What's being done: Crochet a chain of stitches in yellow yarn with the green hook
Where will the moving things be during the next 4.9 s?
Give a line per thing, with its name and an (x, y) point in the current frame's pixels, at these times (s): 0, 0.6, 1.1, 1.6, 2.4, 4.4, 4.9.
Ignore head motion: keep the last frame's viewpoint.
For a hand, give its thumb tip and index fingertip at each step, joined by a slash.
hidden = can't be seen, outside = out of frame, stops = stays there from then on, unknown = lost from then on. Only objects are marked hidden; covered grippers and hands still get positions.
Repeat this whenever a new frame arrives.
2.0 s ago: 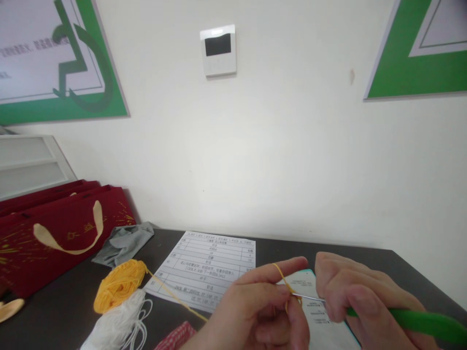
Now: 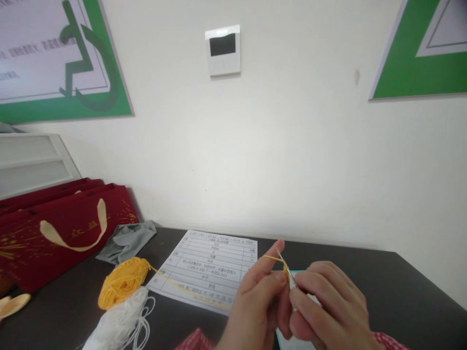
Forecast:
green-handled crochet hook: (299, 294) (354, 308) (428, 328) outside outside (281, 213) (295, 225)
yellow yarn with crochet stitches: (287, 275) (290, 296) (296, 316) (295, 312) (299, 321) (243, 238) (255, 245)
left hand: (290, 273)/(290, 244) (289, 301)/(319, 285) (285, 313)/(334, 318) (288, 308)/(333, 318) (298, 339)/outside (249, 226)/(255, 234) (257, 232)/(265, 243)

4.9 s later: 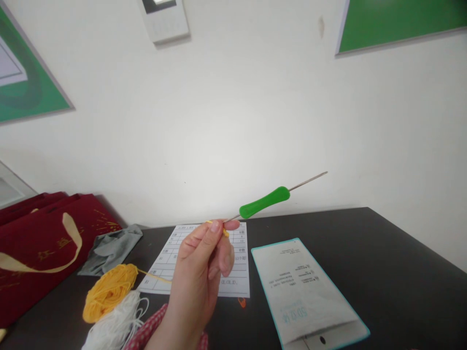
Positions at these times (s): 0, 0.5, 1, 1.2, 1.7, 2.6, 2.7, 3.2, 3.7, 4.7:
green-handled crochet hook: (265, 202) (276, 232) (304, 292) (253, 240) (238, 230) (308, 301) (308, 300) (301, 288) (299, 285) (304, 286)
yellow yarn with crochet stitches: (225, 231) (233, 252) (259, 296) (224, 266) (218, 264) (258, 295) (259, 294) (258, 288) (258, 285) (260, 284)
left hand: (225, 218)/(237, 226) (238, 242)/(249, 254) (258, 278)/(269, 304) (226, 254)/(238, 263) (218, 246)/(223, 257) (258, 284)/(266, 304) (260, 286)/(271, 298) (261, 288)/(271, 285) (261, 283)/(264, 284) (264, 282)/(265, 284)

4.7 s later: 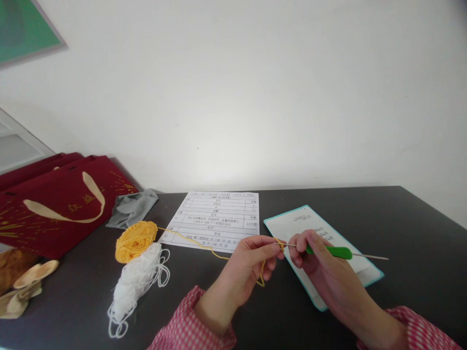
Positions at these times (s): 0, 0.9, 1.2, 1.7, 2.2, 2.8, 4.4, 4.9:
green-handled crochet hook: (332, 252) (352, 256) hidden hidden hidden outside hidden hidden
yellow yarn with crochet stitches: (280, 246) (284, 253) (326, 214) (351, 207) (357, 216) (343, 218) (316, 206) (308, 209)
left hand: (287, 245)/(284, 246) (291, 252)/(286, 255) (347, 215)/(322, 218) unknown
right hand: (307, 231)/(301, 254) (313, 237)/(309, 267) unknown

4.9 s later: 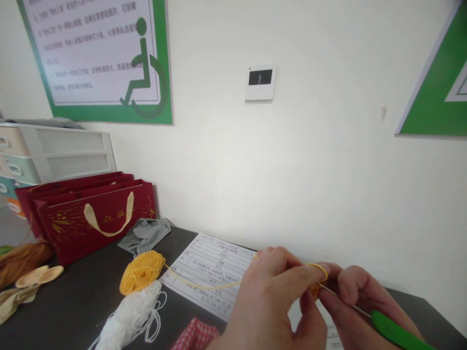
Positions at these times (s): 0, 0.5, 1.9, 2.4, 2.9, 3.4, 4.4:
green-handled crochet hook: hidden (403, 336) (373, 314) (364, 312) (435, 320) outside (438, 318)
yellow yarn with crochet stitches: (316, 285) (311, 289) (303, 285) (301, 278) (425, 294) (422, 286) (339, 289)
left hand: (301, 295)/(339, 285) (299, 286)/(328, 279) (260, 244)/(264, 211) (267, 251)/(271, 226) (255, 234)/(257, 230) (237, 258)/(251, 242) (251, 278)/(277, 245)

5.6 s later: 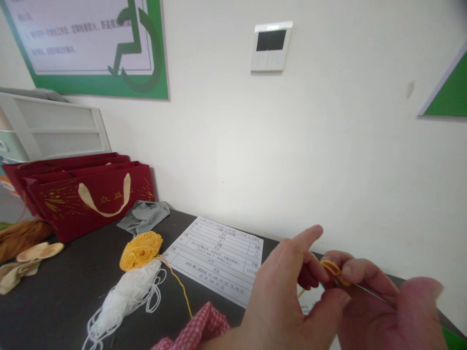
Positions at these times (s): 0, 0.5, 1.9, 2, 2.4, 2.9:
green-handled crochet hook: (449, 338) (452, 349) (415, 333) (413, 332) (410, 330) (409, 325)
left hand: (339, 295)/(322, 230) (374, 317)/(305, 232) (345, 274)/(339, 276) (342, 275)/(342, 278) (341, 267)/(340, 271) (340, 269)/(327, 267)
right hand: (437, 281)/(351, 283) (455, 305)/(350, 263) unknown

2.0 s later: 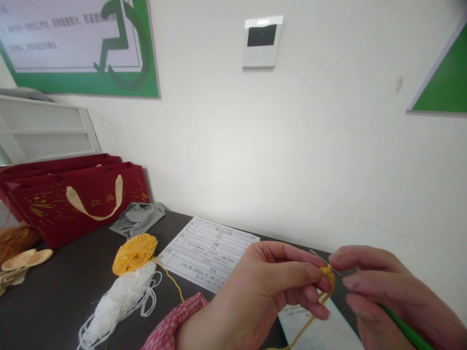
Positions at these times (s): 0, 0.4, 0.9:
left hand: (333, 272)/(333, 274) (332, 264)/(331, 268) (331, 266)/(318, 264)
right hand: (343, 292)/(350, 292) (331, 284)/(340, 290) (332, 282)/(348, 286)

